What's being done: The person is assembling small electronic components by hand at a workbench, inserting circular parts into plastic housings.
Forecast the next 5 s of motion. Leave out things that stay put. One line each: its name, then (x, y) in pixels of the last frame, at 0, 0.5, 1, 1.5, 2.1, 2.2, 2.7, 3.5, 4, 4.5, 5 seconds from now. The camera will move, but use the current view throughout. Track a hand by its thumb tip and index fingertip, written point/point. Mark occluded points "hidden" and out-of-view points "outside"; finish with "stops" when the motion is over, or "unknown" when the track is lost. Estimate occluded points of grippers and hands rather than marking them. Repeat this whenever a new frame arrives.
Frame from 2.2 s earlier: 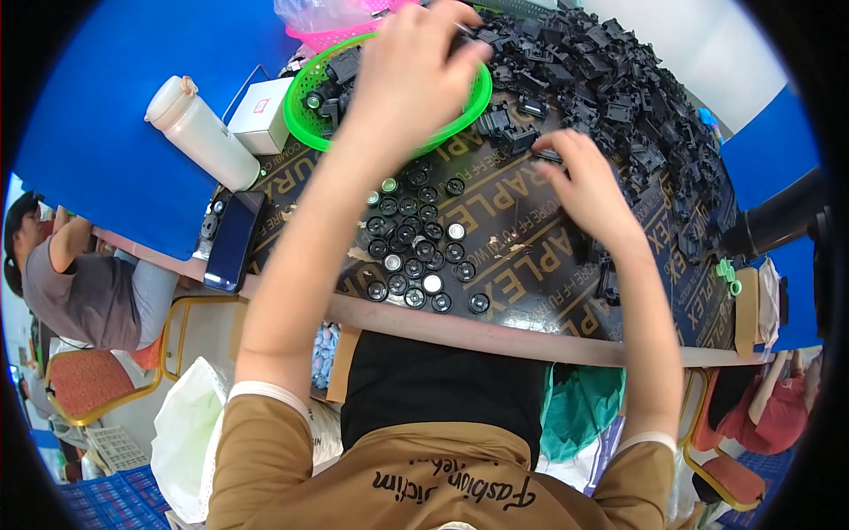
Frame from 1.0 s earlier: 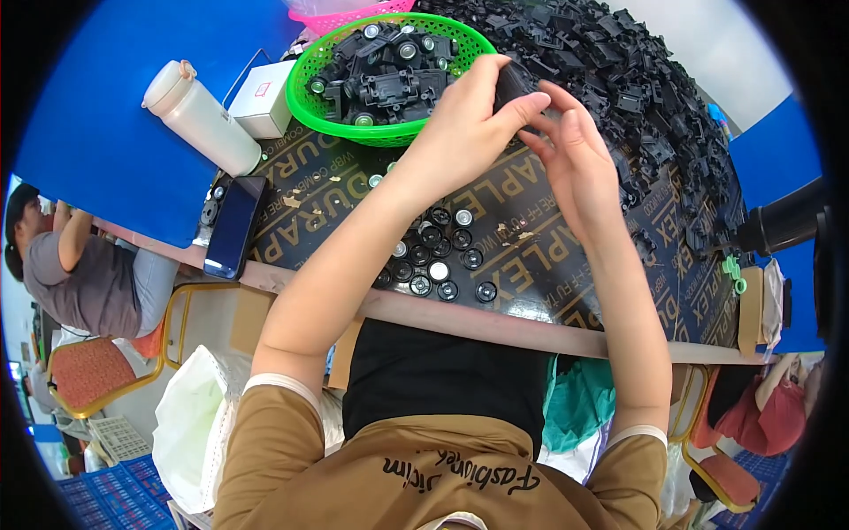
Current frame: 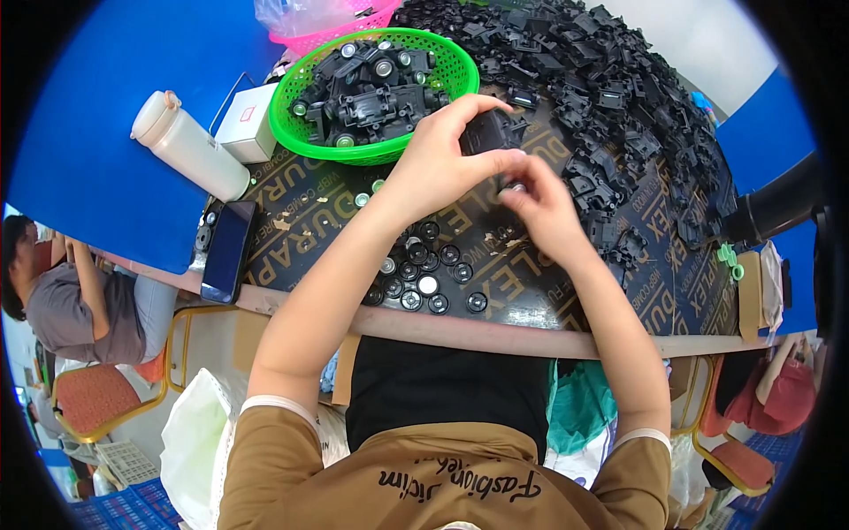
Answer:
black plastic housing: (486, 132) (504, 176) (513, 196) (480, 147) (499, 164) (503, 167) (378, 55) (359, 75) stops
black plastic housing: hidden hidden hidden hidden hidden hidden hidden (502, 193) (511, 150) (494, 151) (486, 144)
small black wheel with silver hub: (513, 189) (531, 179) (534, 195) (486, 171) (494, 136) hidden hidden hidden hidden hidden hidden
small black wheel with silver hub: hidden hidden hidden (543, 162) (506, 192) (509, 194) hidden hidden hidden hidden hidden
small black wheel with silver hub: (476, 302) (476, 302) (476, 302) (476, 302) (476, 302) (476, 302) (476, 302) (476, 302) (471, 277) (554, 176) (570, 135)
left hand: (512, 161)/(505, 116) (522, 208)/(533, 157) (525, 220)/(540, 173) (475, 110)/(499, 122) (469, 124)/(500, 130) (475, 129)/(502, 132) (401, 57)/(386, 21) (475, 191)/(515, 161) (507, 163)/(488, 153) (482, 118)/(506, 122) (466, 114)/(503, 111)
right hand: (501, 196)/(498, 174) (538, 174)/(536, 162) (537, 189)/(519, 172) (537, 169)/(542, 134) (507, 195)/(519, 166) (511, 200)/(517, 171) (480, 124)/(482, 88) (526, 226)/(528, 178) (472, 302)/(464, 281) (554, 172)/(534, 160) (587, 132)/(568, 117)

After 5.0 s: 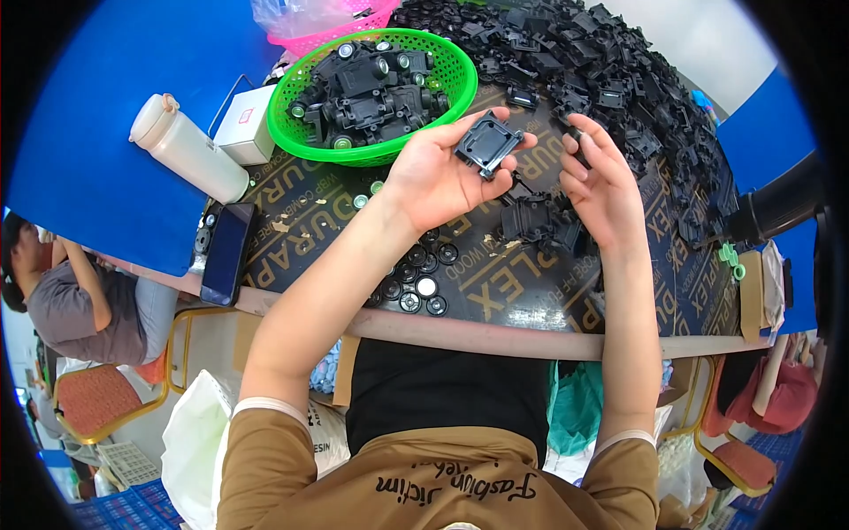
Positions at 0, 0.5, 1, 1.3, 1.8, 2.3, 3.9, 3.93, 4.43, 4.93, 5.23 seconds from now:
black plastic housing: (488, 144) (508, 178) (545, 170) (524, 185) (510, 158) (523, 177) (495, 160) (494, 160) (496, 166) (492, 162) (506, 111)
small black wheel with silver hub: (573, 135) (558, 168) (584, 165) (559, 172) (571, 162) (546, 184) (496, 132) (495, 132) (495, 137) (474, 137) (513, 98)
small black wheel with silver hub: hidden hidden (595, 181) (572, 187) hidden hidden (498, 194) (497, 194) (501, 195) (505, 189) hidden
left hand: (468, 114)/(505, 111) (506, 138)/(519, 134) (512, 135)/(528, 156) (523, 148)/(544, 167) (523, 187)/(536, 136) (522, 195)/(538, 148) (476, 121)/(502, 128) (478, 121)/(502, 127) (477, 126)/(498, 130) (473, 130)/(487, 123) (534, 119)/(526, 89)
right hand: (591, 133)/(572, 117) (542, 168)/(544, 161) (561, 164)/(570, 154) (541, 177)/(544, 166) (571, 160)/(567, 146) (550, 182)/(548, 163) (501, 202)/(511, 186) (501, 201)/(512, 186) (506, 201)/(518, 187) (511, 194)/(513, 166) (518, 173)/(542, 122)

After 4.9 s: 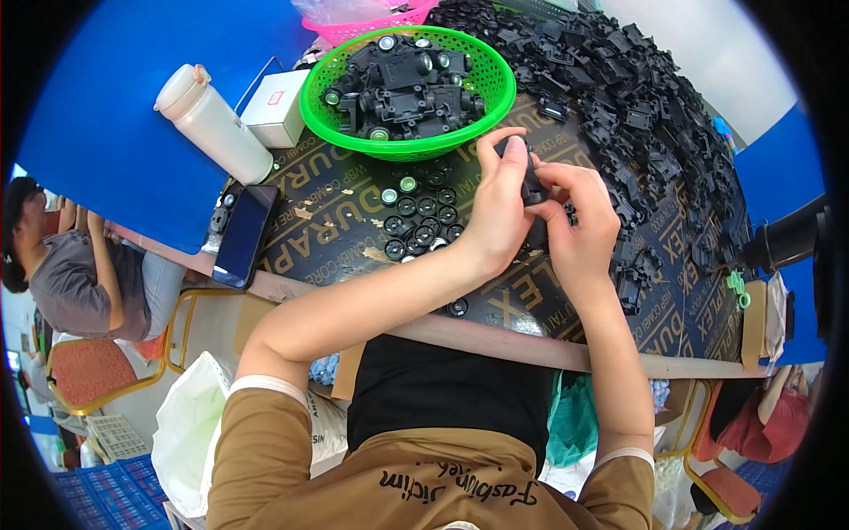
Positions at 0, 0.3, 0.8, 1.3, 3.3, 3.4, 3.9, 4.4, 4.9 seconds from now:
black plastic housing: (525, 170) (552, 123) (423, 58) (400, 70) stops
black plastic housing: (553, 232) (553, 232) (556, 227) (558, 222) (553, 193) (552, 194) (556, 166) (497, 134) (497, 136)
small black wheel with silver hub: (511, 143) (560, 111) hidden hidden hidden hidden hidden hidden hidden
small black wheel with silver hub: (472, 256) (472, 256) (472, 256) hidden (579, 197) (578, 198) (577, 166) (503, 158) (506, 160)
left hand: (509, 137)/(521, 130) (576, 134)/(569, 104) (438, 52)/(433, 28) (556, 229)/(569, 203) (566, 232)/(575, 173) (567, 234)/(575, 174) (580, 197)/(577, 141) (488, 85)/(520, 105) (488, 96)/(515, 109)
right hand: (538, 203)/(544, 176) (548, 183)/(576, 137) (527, 229)/(521, 222) (480, 267)/(475, 245) (589, 190)/(575, 168) (589, 192)/(572, 170) (576, 173)/(553, 170) (476, 257)/(455, 243) (495, 230)/(483, 227)

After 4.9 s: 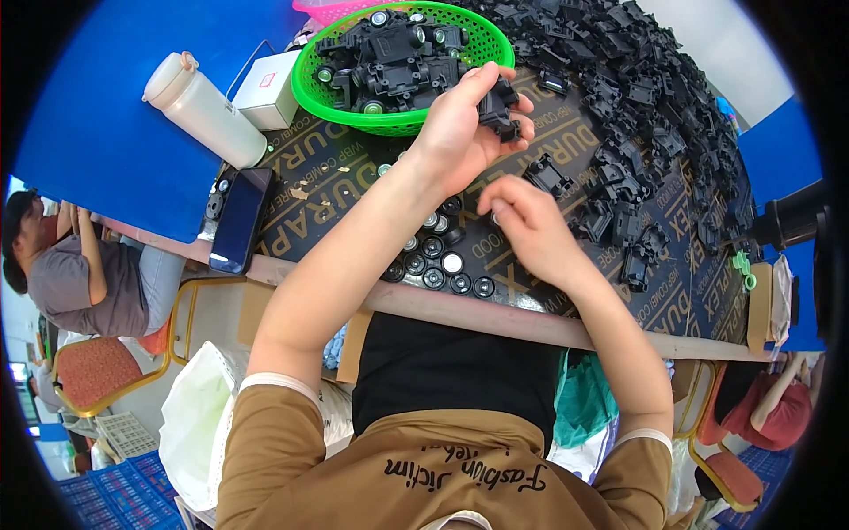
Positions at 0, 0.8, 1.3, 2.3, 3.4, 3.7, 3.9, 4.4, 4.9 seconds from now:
black plastic housing: (497, 107) (522, 141) (523, 149) hidden (462, 65) stops
black plastic housing: (548, 176) (548, 176) (548, 176) (548, 176) (499, 108) (514, 108) (526, 145) (546, 182) (523, 144)
small black wheel with silver hub: (508, 131) (528, 116) hidden hidden hidden hidden hidden hidden hidden
small black wheel with silver hub: (497, 217) (530, 176) (528, 179) hidden hidden hidden hidden hidden hidden
small black wheel with silver hub: (484, 286) (484, 286) (484, 286) (484, 286) (477, 287) (527, 212) (573, 161) (567, 181) (550, 151)
small black wheel with silver hub: (460, 284) (460, 284) (460, 284) (460, 284) (462, 270) (543, 207) (596, 165) (589, 160) (582, 155)
left hand: (487, 67)/(516, 81) (505, 91)/(533, 106) (497, 96)/(523, 107) (515, 33)/(519, 19) (482, 79)/(539, 89) (525, 124)/(532, 96) (546, 178)/(551, 130) (551, 211)/(564, 162) (527, 114)/(543, 111)
right hand: (498, 205)/(485, 202) (537, 184)/(547, 169) (536, 186)/(546, 170) (624, 137)/(647, 123) (489, 300)/(483, 286) (537, 215)/(524, 190) (574, 170)/(566, 134) (568, 183)/(570, 173) (573, 154)/(572, 134)

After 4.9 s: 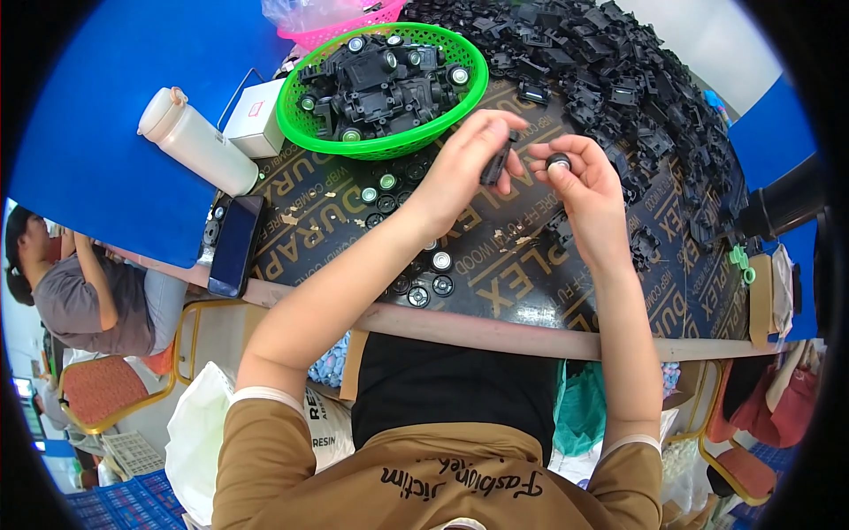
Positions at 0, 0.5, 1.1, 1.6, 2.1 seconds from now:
black plastic housing: (499, 159) (501, 163) (525, 102) hidden hidden
small black wheel with silver hub: (525, 163) (505, 136) hidden hidden hidden
small black wheel with silver hub: (558, 164) (506, 191) hidden hidden hidden
left hand: (501, 128)/(520, 123) (477, 121)/(509, 136) (524, 107)/(526, 77) (543, 114)/(537, 105) (572, 255)/(575, 205)
right hand: (551, 164)/(549, 144) (506, 200)/(515, 177) (547, 167)/(565, 107) (433, 299)/(412, 257) (432, 283)/(411, 251)

